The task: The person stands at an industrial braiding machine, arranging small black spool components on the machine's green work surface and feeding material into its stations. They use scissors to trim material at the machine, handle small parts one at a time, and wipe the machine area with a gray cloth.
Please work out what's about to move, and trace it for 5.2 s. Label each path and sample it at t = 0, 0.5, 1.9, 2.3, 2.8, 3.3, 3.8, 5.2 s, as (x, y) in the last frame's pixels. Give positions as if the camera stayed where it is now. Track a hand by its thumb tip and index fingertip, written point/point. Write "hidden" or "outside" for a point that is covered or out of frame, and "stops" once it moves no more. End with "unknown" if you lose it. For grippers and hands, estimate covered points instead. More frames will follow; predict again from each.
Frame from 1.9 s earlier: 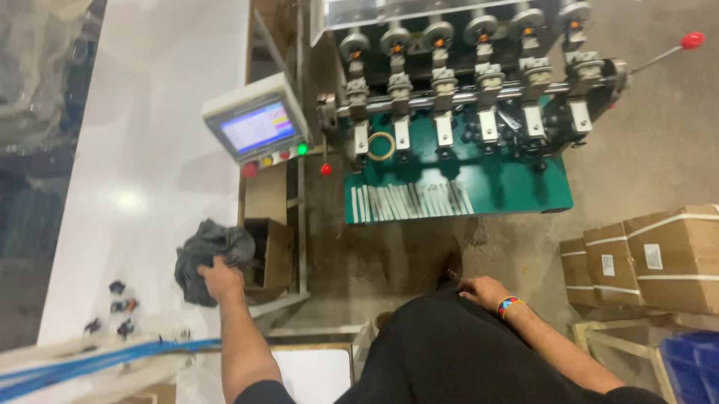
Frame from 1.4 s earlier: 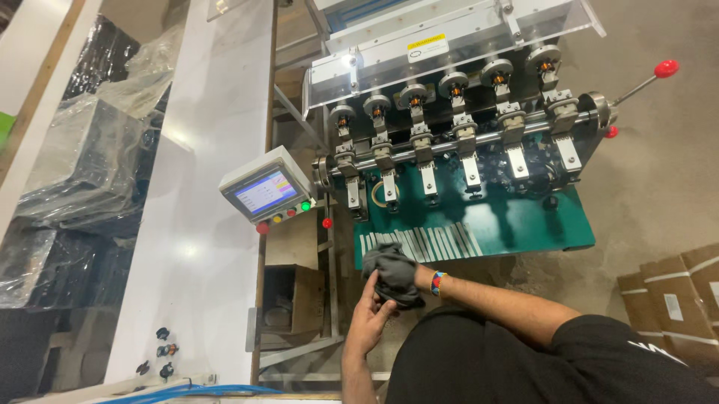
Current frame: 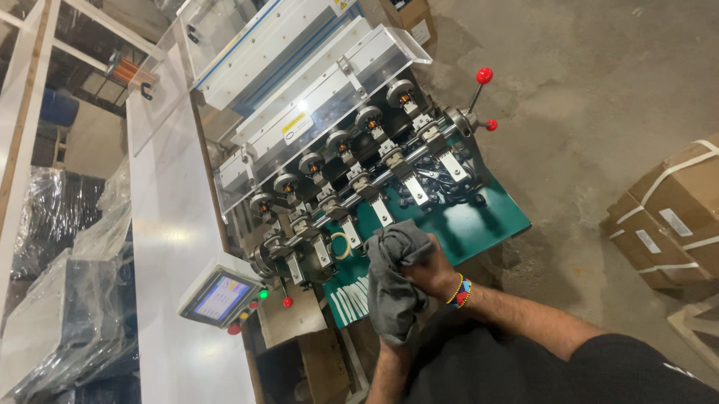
gray cloth: (395, 275) (371, 290) (382, 301) (367, 323) outside outside stops
roll of masking tape: (338, 246) (338, 246) (338, 246) (338, 246) (338, 246) (338, 246) (358, 256) (458, 297)
left hand: (406, 278)/(392, 251) (374, 270)/(346, 252) (378, 288)/(368, 273) (358, 311)/(351, 305) outside (298, 398)/(293, 392) (298, 363)/(297, 356) (421, 242)/(419, 232)
right hand: (390, 265)/(388, 245) (376, 277)/(358, 283) (381, 301)/(381, 307) (366, 324)/(360, 320) (392, 312)/(386, 295) (318, 273)/(305, 261) (324, 283)/(322, 274) (433, 262)/(437, 278)

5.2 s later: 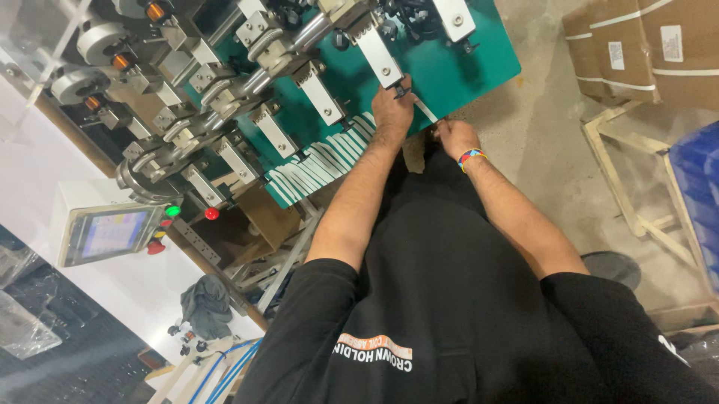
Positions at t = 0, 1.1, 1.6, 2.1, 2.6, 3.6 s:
roll of masking tape: (442, 135) (436, 155) (420, 166) (423, 160) (418, 162) (496, 119)
left hand: (417, 86)/(414, 70) (407, 102)/(393, 90) (422, 153)/(408, 146) (401, 107)/(388, 92) (415, 151)/(400, 142) (364, 174)/(360, 168)
right hand: (431, 111)/(432, 130) (421, 128)/(422, 149) (402, 174)/(408, 164) (407, 132)/(409, 155) (401, 171)/(404, 159) (469, 140)/(474, 126)

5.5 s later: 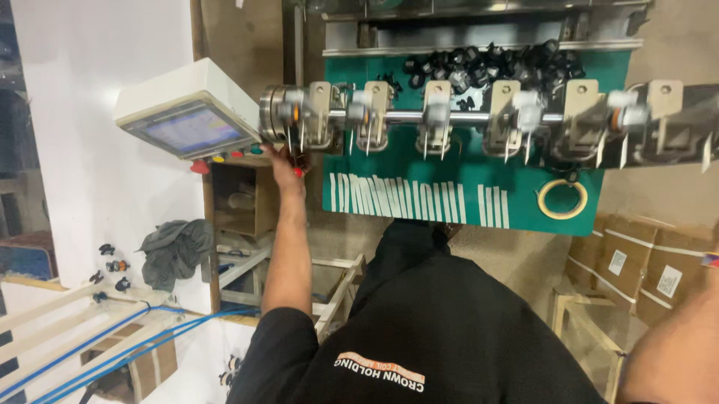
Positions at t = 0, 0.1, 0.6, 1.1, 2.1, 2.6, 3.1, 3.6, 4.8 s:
roll of masking tape: (562, 199) (562, 199) (562, 199) (571, 210) (564, 213) (558, 215) (544, 234) (449, 195) (359, 154)
left hand: (273, 136)/(300, 140) (256, 140)/(292, 131) (246, 143)/(282, 133) (381, 222)/(381, 232) (392, 258)/(388, 263) (402, 256)/(397, 258) (434, 259)/(426, 254) (395, 286)/(388, 288) (369, 246)/(367, 246)

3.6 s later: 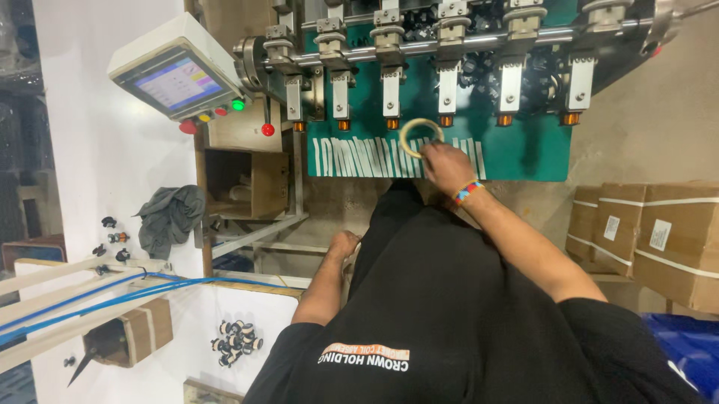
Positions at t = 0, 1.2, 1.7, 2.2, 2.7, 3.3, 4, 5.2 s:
roll of masking tape: (421, 138) (340, 111) stops
black-handled scissors: hidden (456, 164) (613, 119) outside outside outside outside outside
left hand: (372, 227)/(367, 232) (346, 190)/(346, 194) (394, 155)/(396, 162) outside outside outside outside outside
right hand: (427, 162)/(424, 150) (457, 170)/(468, 153) (622, 132)/(610, 107) outside outside outside outside (521, 1)/outside

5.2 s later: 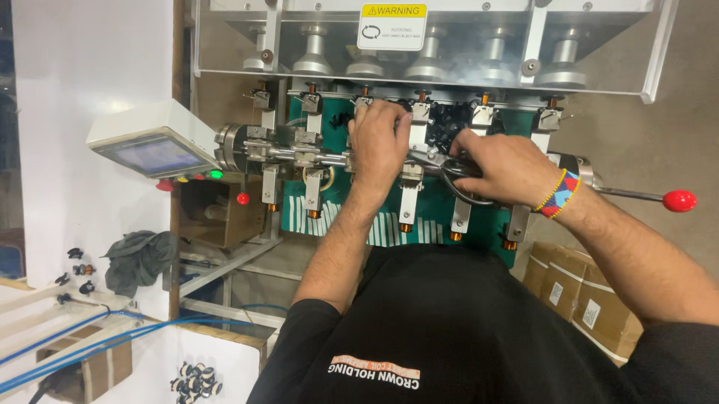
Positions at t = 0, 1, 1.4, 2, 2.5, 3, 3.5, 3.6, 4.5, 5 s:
black-handled scissors: (447, 172) (369, 162) (360, 204) (340, 215) (321, 153) (300, 183) (282, 157) (273, 142) (407, 264) hidden
left hand: (411, 119)/(407, 119) (340, 117)/(335, 119) (343, 112)/(338, 110) (353, 122)/(347, 120) (284, 104)/(283, 107) (280, 107)/(275, 106) (256, 103)/(254, 106) (231, 99)/(227, 102) (251, 106)/(248, 106) (289, 119)/(280, 120)
right hand: (458, 186)/(460, 153) (377, 180)/(380, 146) (369, 216)/(365, 183) (345, 230)/(348, 199) (326, 180)/(336, 139) (308, 194)/(305, 164) (286, 178)/(293, 142) (276, 164)/(288, 128) (400, 264)/(405, 252) (458, 183)/(471, 177)

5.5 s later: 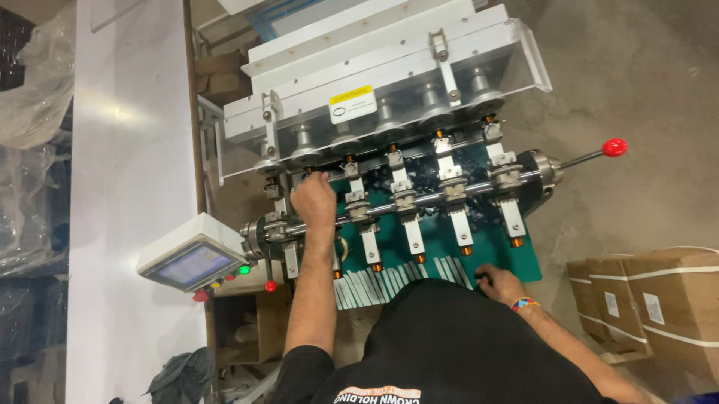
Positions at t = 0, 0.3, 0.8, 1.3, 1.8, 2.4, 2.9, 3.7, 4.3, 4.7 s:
black spool wound with copper wire: (517, 241) (517, 241) (517, 241) (525, 246) (526, 248) (525, 249) (528, 246) (472, 297) (372, 298) (384, 334)
left hand: (330, 173)/(327, 181) (462, 205)/(462, 198) (525, 248)/(519, 245) (514, 279)/(513, 285) (527, 160)/(535, 135) (540, 137)/(535, 138) (544, 142)/(545, 141) (466, 316)/(468, 294) (373, 313)/(367, 292) (380, 340)/(386, 322)
right hand: (476, 276)/(474, 266) (505, 293)/(506, 284) (542, 290)/(540, 281) (538, 245)/(516, 250) (531, 243)/(520, 256) (530, 243)/(520, 257) (531, 240)/(522, 254) (476, 283)/(489, 309) (392, 324)/(395, 329) (392, 332)/(395, 333)

